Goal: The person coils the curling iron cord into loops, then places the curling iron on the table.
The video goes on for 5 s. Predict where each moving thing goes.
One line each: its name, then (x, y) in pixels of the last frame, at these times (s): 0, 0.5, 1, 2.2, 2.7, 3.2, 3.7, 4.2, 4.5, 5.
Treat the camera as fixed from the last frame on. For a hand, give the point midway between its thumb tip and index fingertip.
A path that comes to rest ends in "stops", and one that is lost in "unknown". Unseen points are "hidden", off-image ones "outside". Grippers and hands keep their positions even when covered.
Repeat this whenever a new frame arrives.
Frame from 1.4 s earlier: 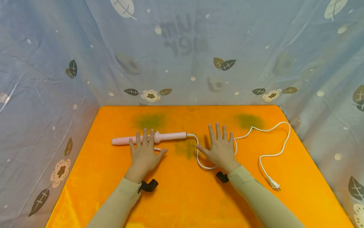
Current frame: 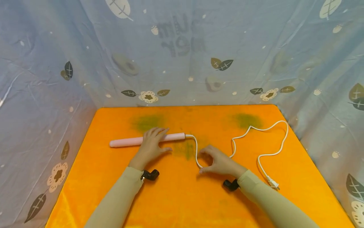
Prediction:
pink curling iron with white cord: (156, 139) (156, 139) (156, 140) (165, 153) (165, 146) (163, 141) (162, 143) (164, 150) (164, 151) (164, 155)
left hand: (171, 140) (168, 138) (168, 138) (176, 156) (174, 148) (173, 141) (175, 142) (178, 151) (177, 154) (176, 157)
right hand: (200, 165) (202, 170) (201, 169) (192, 149) (196, 143) (192, 153) (192, 158) (193, 152) (195, 146) (201, 138)

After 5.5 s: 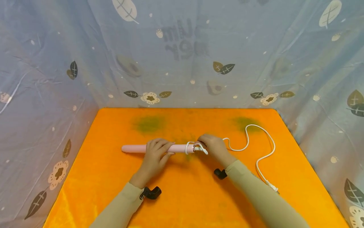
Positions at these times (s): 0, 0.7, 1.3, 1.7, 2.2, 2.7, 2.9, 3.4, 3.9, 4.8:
pink curling iron with white cord: (166, 149) (163, 143) (161, 143) (161, 144) (162, 149) (165, 153) (164, 152) (165, 151) (164, 148) (159, 140)
left hand: (175, 150) (173, 143) (172, 143) (173, 144) (176, 149) (177, 154) (177, 154) (175, 153) (175, 148) (169, 139)
right hand: (198, 145) (193, 159) (192, 161) (189, 156) (191, 148) (195, 140) (197, 138) (194, 140) (195, 150) (186, 162)

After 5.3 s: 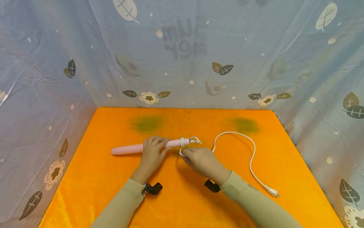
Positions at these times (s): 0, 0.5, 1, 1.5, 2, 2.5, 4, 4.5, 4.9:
pink curling iron with white cord: (159, 146) (161, 153) (163, 154) (164, 155) (163, 151) (162, 145) (164, 153) (164, 152) (165, 156)
left hand: (171, 145) (174, 154) (175, 155) (175, 156) (174, 151) (173, 144) (178, 153) (178, 152) (177, 157)
right hand: (184, 157) (188, 150) (191, 143) (193, 143) (191, 149) (187, 158) (191, 148) (193, 145) (193, 144)

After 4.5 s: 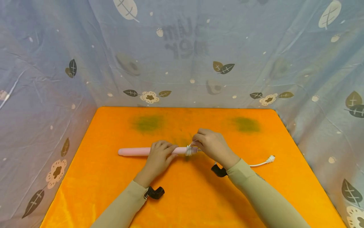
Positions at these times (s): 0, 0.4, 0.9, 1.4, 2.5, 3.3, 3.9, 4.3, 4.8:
pink curling iron with white cord: (165, 151) (166, 155) (166, 155) (163, 150) (164, 145) (161, 141) (162, 148) (165, 151) (167, 154)
left hand: (178, 152) (178, 157) (176, 157) (172, 153) (175, 145) (171, 139) (176, 148) (178, 152) (179, 156)
right hand: (193, 144) (194, 143) (190, 149) (192, 149) (185, 154) (185, 161) (188, 152) (191, 146) (194, 141)

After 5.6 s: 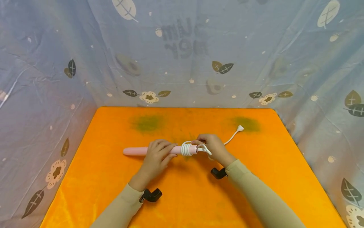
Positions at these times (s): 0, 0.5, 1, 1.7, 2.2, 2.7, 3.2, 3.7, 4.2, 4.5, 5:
pink curling iron with white cord: (168, 151) (165, 143) (162, 140) (164, 143) (164, 149) (167, 154) (170, 155) (170, 150) (165, 144) stops
left hand: (177, 152) (174, 144) (172, 139) (175, 142) (178, 149) (179, 155) (180, 157) (178, 151) (174, 144) stops
right hand: (195, 147) (190, 151) (184, 160) (185, 156) (190, 148) (192, 143) (195, 139) (194, 147) (185, 153) (186, 157) (184, 162)

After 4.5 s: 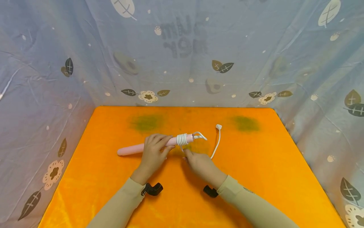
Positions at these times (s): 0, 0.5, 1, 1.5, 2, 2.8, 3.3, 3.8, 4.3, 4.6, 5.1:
pink curling iron with white cord: (164, 143) (163, 144) (163, 149) (165, 154) (167, 157) (170, 154) (167, 146) (165, 144) (167, 146) stops
left hand: (174, 143) (174, 144) (177, 150) (178, 155) (179, 159) (179, 157) (175, 146) (174, 144) (175, 145) (175, 146) (176, 149)
right hand: (186, 157) (184, 162) (184, 156) (190, 152) (197, 148) (193, 146) (189, 152) (185, 159) (186, 155) (188, 155) (191, 160)

